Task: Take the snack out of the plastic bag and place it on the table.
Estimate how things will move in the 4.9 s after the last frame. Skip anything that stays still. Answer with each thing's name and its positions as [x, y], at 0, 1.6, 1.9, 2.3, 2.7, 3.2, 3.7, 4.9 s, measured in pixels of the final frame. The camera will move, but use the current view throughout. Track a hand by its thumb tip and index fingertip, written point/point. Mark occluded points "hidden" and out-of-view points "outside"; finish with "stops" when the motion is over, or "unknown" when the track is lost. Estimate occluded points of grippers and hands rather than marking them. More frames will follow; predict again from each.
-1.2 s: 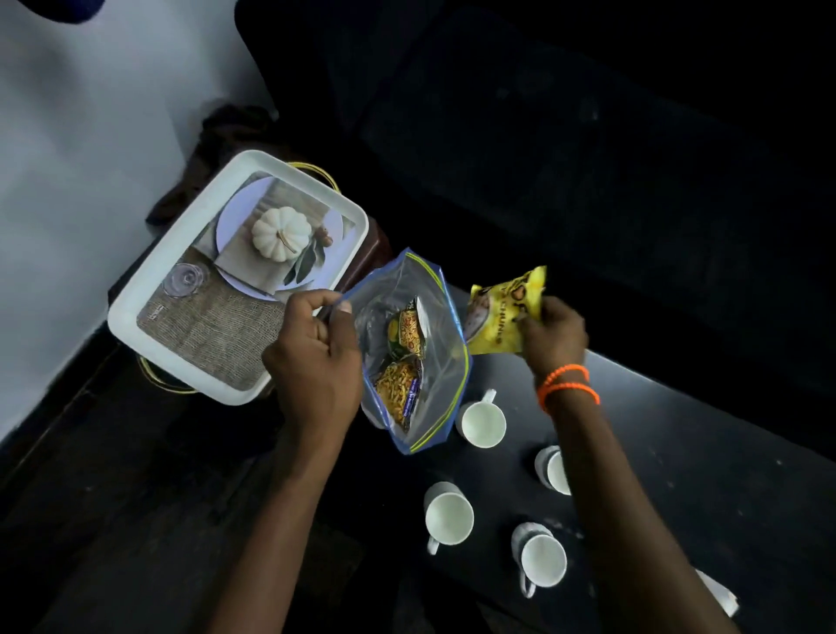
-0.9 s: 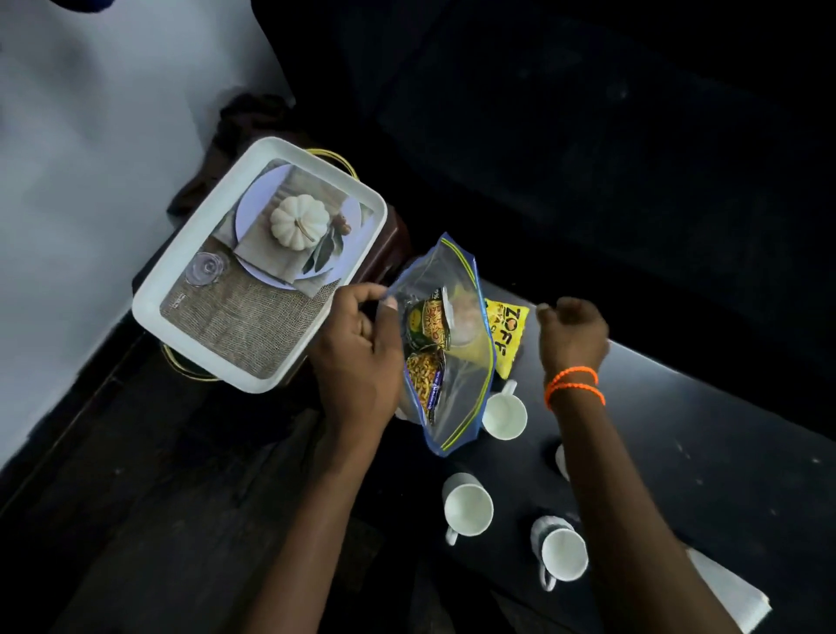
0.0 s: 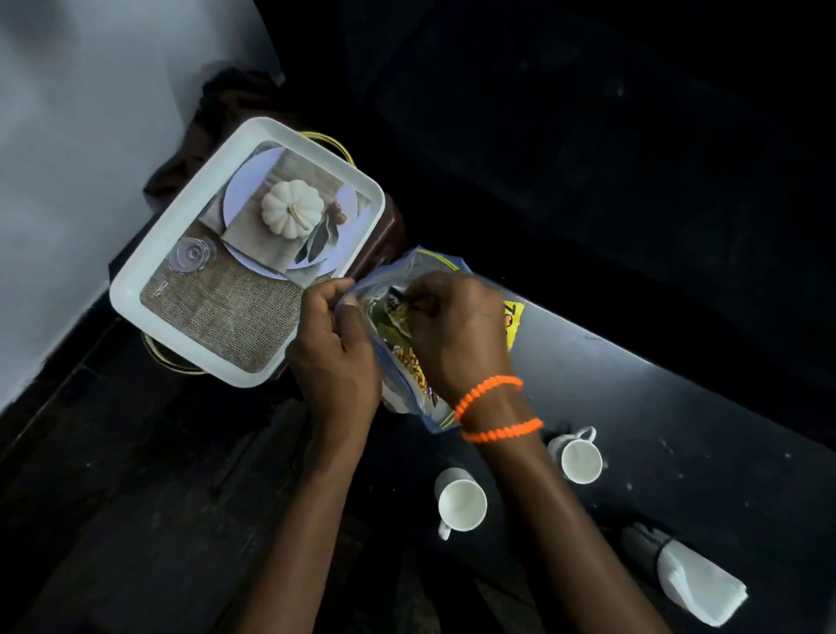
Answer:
clear zip bag with blue seal: [408, 342] [431, 352] [419, 343] [374, 351] [370, 356] [376, 360] [389, 362] [763, 486]
green snack packet: [391, 315] [496, 369] stops
brown Haldiram's mixture packet: [413, 369] hidden hidden [554, 283] [469, 331] stops
left hand: [341, 303]/[347, 287] [352, 319]/[363, 291] [347, 318]/[356, 293] [311, 317]/[318, 290] [306, 327]/[310, 300] [329, 324]/[336, 328] [389, 322]/[414, 319] [797, 424]/[800, 458]
right hand: [417, 312]/[402, 301] [388, 346]/[413, 338] [370, 331]/[386, 314] [533, 286]/[574, 242] [459, 326]/[480, 299] [405, 380]/[430, 319] [406, 357]/[408, 323] [777, 524]/[777, 506]

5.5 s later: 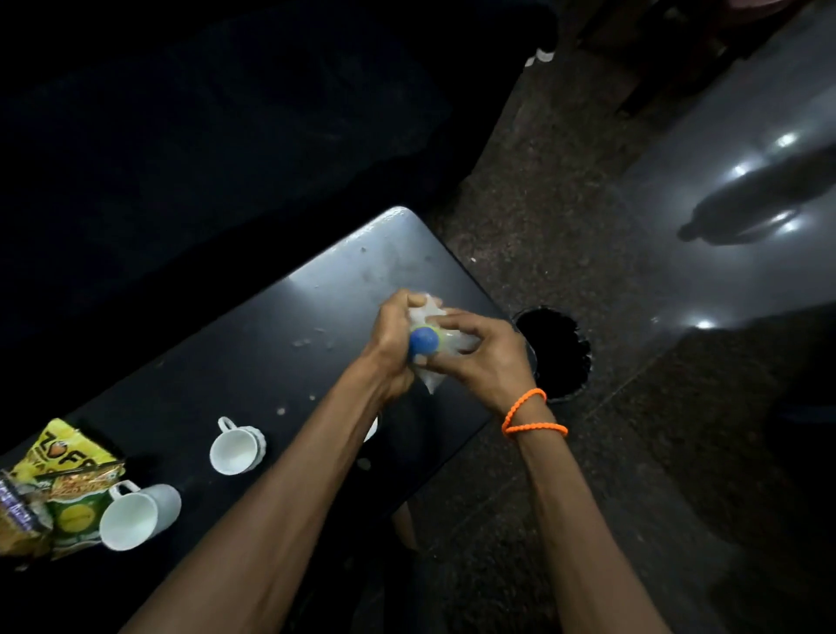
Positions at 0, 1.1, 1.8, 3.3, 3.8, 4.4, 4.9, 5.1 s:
green snack packet: [81, 507] [81, 507] [81, 507] [81, 507] [34, 514] outside outside outside
brown Haldiram's mixture packet: [18, 518] [18, 518] [7, 517] [247, 348] stops
left hand: [424, 308]/[442, 310] [298, 286]/[312, 282] outside/[32, 545] [245, 363]/[223, 327] [29, 489]/[28, 489] [55, 402]/[25, 404] [143, 427]/[110, 395] [133, 424]/[108, 394]
right hand: [419, 358]/[430, 321] [439, 313]/[453, 280] outside/[12, 467] [258, 360]/[250, 326] [70, 496]/[105, 460] [78, 393]/[94, 374] [145, 425]/[139, 388] [147, 416]/[133, 384]

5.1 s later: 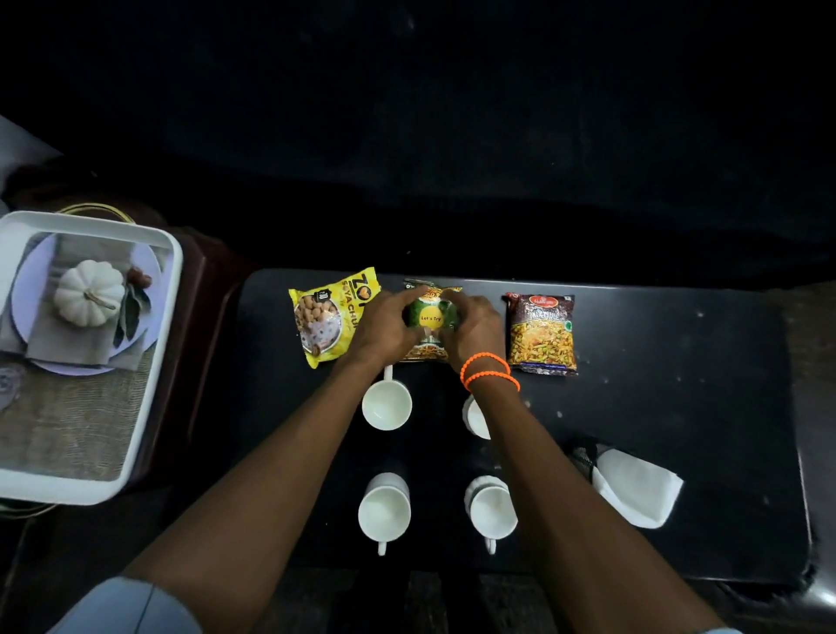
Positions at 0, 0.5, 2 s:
green snack packet: [430, 319] [402, 320] [402, 320]
left hand: [430, 328]/[423, 288] [313, 335]/[334, 300] [338, 272]/[307, 239]
right hand: [443, 330]/[448, 294] [400, 314]/[391, 289] [410, 281]/[439, 235]

